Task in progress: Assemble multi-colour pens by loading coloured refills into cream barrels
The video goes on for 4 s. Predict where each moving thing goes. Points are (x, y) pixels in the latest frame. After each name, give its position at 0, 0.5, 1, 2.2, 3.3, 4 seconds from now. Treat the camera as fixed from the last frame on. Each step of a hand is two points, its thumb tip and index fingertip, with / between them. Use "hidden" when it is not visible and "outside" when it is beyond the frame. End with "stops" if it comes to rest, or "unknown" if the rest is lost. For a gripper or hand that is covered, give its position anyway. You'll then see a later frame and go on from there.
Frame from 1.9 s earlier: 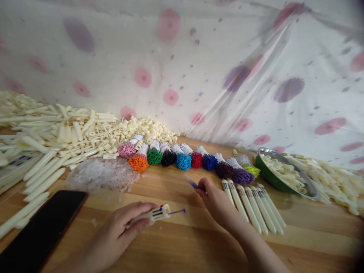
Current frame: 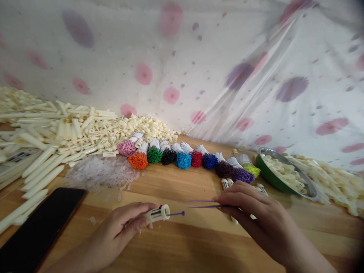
cream pen barrel: (148, 217) (150, 217) (150, 219) (152, 222) (153, 225) (156, 227)
blue metal tweezers: (213, 204) (206, 211) (206, 212) (195, 215) (193, 220) (194, 219)
left hand: (146, 218)/(158, 209) (146, 217)/(159, 212) (147, 217)/(159, 212) (148, 222)/(162, 214) (149, 224)/(164, 216) (152, 226)/(164, 221)
right hand: (224, 205)/(216, 203) (226, 212)/(213, 210) (226, 213)/(214, 211) (212, 215)/(200, 217) (205, 220)/(192, 220) (208, 217)/(195, 217)

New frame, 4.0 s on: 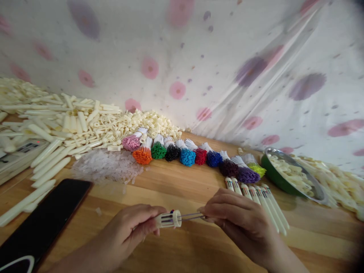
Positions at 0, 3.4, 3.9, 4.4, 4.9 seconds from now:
cream pen barrel: (160, 221) hidden hidden (154, 206) (155, 212)
blue metal tweezers: (198, 215) (200, 186) stops
yellow pen refill: hidden hidden hidden (265, 182) (206, 202)
right hand: (214, 215)/(202, 214) (248, 165)/(250, 164) (251, 172)/(251, 171) (273, 180)/(279, 188) (236, 203)/(234, 209)

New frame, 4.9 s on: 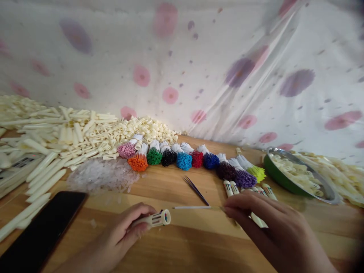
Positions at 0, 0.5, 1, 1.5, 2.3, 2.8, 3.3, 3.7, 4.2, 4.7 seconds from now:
cream pen barrel: (150, 221) (150, 225) (152, 227) (152, 228) (153, 231) (153, 229) (146, 217) (139, 203) stops
blue metal tweezers: (197, 191) (197, 191) (197, 191) (197, 191) (197, 191) (194, 192) (199, 194) (195, 206) (190, 211) (190, 212)
yellow pen refill: (198, 208) (192, 221) (187, 226) (188, 225) (177, 232) (181, 235) (173, 222) (165, 200) (166, 201) (168, 203)
left hand: (148, 221)/(155, 216) (147, 227)/(156, 219) (147, 229)/(157, 221) (148, 228)/(158, 221) (149, 234)/(160, 226) (147, 231)/(157, 222) (140, 220)/(148, 210) (132, 211)/(141, 197) (134, 209)/(142, 198) (137, 210)/(144, 198)
right hand: (227, 208)/(226, 214) (219, 219)/(218, 228) (210, 224)/(209, 233) (210, 223)/(208, 231) (180, 247)/(178, 239) (193, 201)/(195, 194) (200, 199)/(198, 202) (193, 207)/(194, 217) (186, 214)/(188, 224) (185, 214)/(188, 225)

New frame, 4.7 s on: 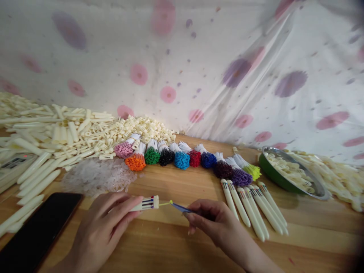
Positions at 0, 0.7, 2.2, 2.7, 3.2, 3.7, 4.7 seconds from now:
cream pen barrel: (139, 205) (144, 213) (146, 215) (139, 233) (147, 240) (151, 242) (157, 238)
blue metal tweezers: (188, 212) (194, 215) (200, 209) (190, 192) (194, 193) stops
left hand: (135, 210)/(142, 198) (137, 220)/(147, 205) (139, 216)/(149, 211) (137, 235)/(144, 231) (146, 241)/(153, 237) (149, 244)/(158, 240) (157, 237)/(163, 234)
right hand: (184, 213)/(187, 224) (189, 216)/(194, 230) (194, 212)/(189, 210) (190, 192)/(189, 190) (170, 271)/(156, 247) (174, 252)/(157, 261) (176, 234)/(172, 238)

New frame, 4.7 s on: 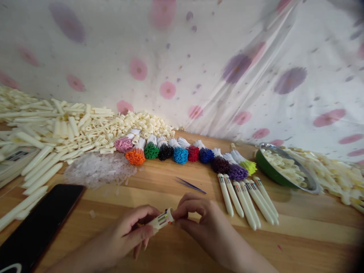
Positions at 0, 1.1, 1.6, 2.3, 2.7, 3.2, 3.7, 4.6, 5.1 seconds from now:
cream pen barrel: (156, 224) (126, 205) (116, 181) (83, 175) (97, 183) (125, 192) (109, 187) (103, 188) (112, 183)
short cream slotted pen insert: hidden hidden hidden hidden (134, 171) (144, 188) (128, 178) (122, 174) (129, 181)
left hand: (155, 224)/(161, 222) (123, 205)/(129, 197) (119, 182)/(119, 176) (100, 169)/(92, 171) (116, 179)/(111, 175) (143, 195)/(139, 184) (127, 182)/(125, 180) (122, 175)/(121, 178) (131, 184)/(124, 181)
right hand: (174, 222)/(169, 224) (158, 175)/(159, 178) (160, 176)/(157, 178) (105, 158)/(105, 155) (128, 174)/(132, 169) (143, 191)/(151, 184) (140, 168)/(139, 175) (130, 175)/(130, 175) (139, 175)/(137, 172)

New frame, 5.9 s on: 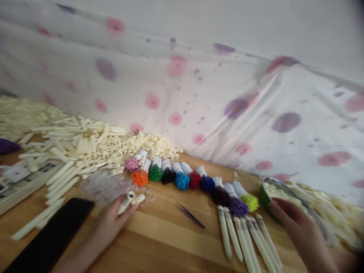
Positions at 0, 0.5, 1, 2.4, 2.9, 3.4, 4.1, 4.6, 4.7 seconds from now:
cream pen barrel: (125, 204) (132, 215) (122, 204) (127, 214) (124, 216) (130, 214) stops
short cream slotted pen insert: (138, 199) (142, 213) (143, 217) (144, 211) (141, 213) (138, 216) stops
left hand: (133, 206)/(133, 201) (131, 223)/(139, 203) (123, 208)/(128, 200) (136, 214)/(140, 208) (135, 215)/(137, 209) stops
right hand: (267, 199)/(267, 198) (171, 206)/(167, 203) (150, 203)/(147, 198) (163, 202)/(163, 202) (163, 200)/(164, 205) (161, 199)/(159, 211) (158, 203)/(160, 209) (178, 203)/(177, 202) (198, 205)/(196, 204)

